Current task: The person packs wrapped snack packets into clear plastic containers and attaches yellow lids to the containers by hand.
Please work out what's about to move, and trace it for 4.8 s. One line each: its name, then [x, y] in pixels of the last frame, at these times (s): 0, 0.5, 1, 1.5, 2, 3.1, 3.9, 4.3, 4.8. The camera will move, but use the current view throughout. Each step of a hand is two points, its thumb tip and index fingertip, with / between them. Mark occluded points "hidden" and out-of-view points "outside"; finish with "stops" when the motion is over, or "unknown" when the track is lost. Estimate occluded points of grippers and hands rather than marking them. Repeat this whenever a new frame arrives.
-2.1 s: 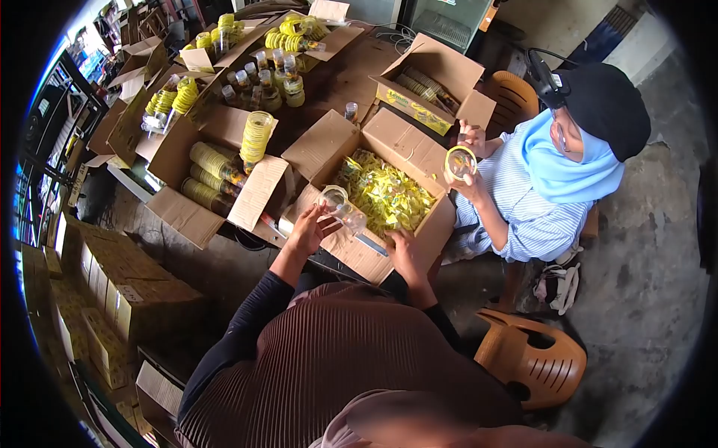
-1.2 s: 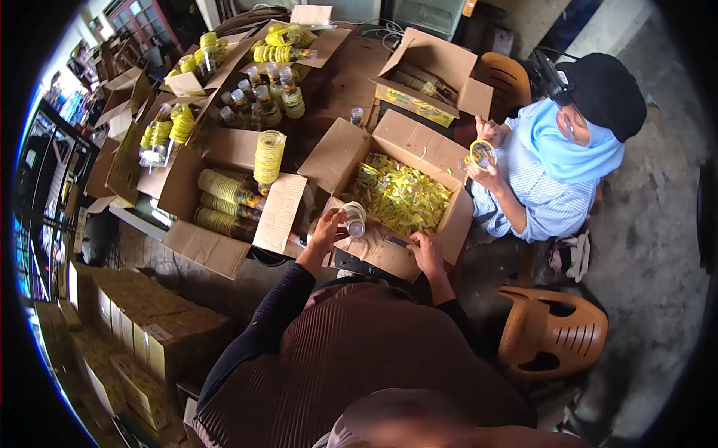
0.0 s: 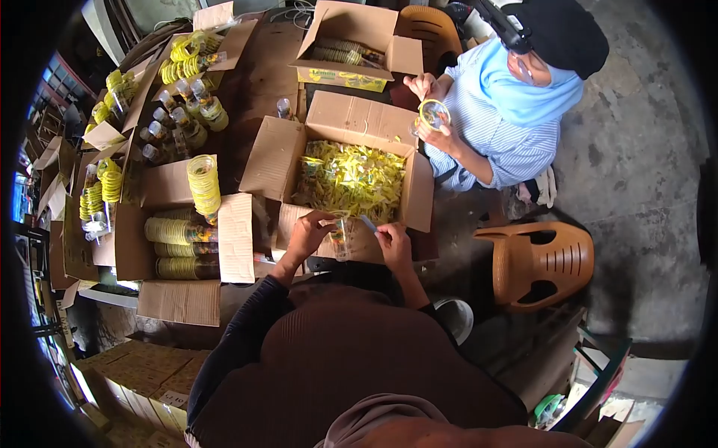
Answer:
clear plastic cup: [344, 236] [356, 236] [356, 227] [354, 231] [347, 232] [349, 230] [350, 230] [348, 230] [339, 234]
left hand: [335, 225]/[334, 216] [352, 223]/[348, 219] [356, 218]/[352, 218] [356, 222]/[354, 222] [350, 225]/[347, 224] [346, 222]/[343, 222] [346, 223]/[343, 223] [344, 223]/[342, 223] [338, 224]/[333, 222]
right hand: [377, 232]/[380, 228] [371, 234]/[373, 227] [369, 231]/[372, 228] [362, 226]/[366, 223] [359, 229]/[364, 228] [364, 230]/[368, 228] [363, 219]/[367, 216] [358, 223]/[363, 221] [355, 230]/[358, 227]

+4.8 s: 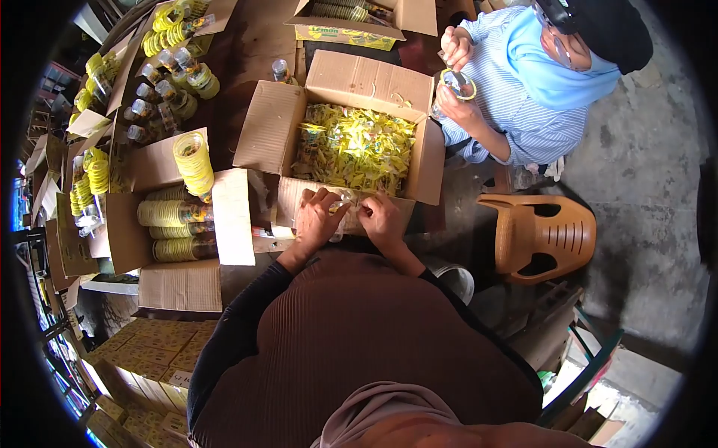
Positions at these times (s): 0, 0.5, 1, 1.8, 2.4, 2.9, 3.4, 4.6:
right hand: [362, 207]/[365, 203] [355, 204]/[360, 202] [362, 206]/[365, 201] [357, 198]/[359, 195] [353, 209]/[354, 202] [348, 202]/[352, 199] [355, 198]/[358, 194] [354, 201]/[357, 196]

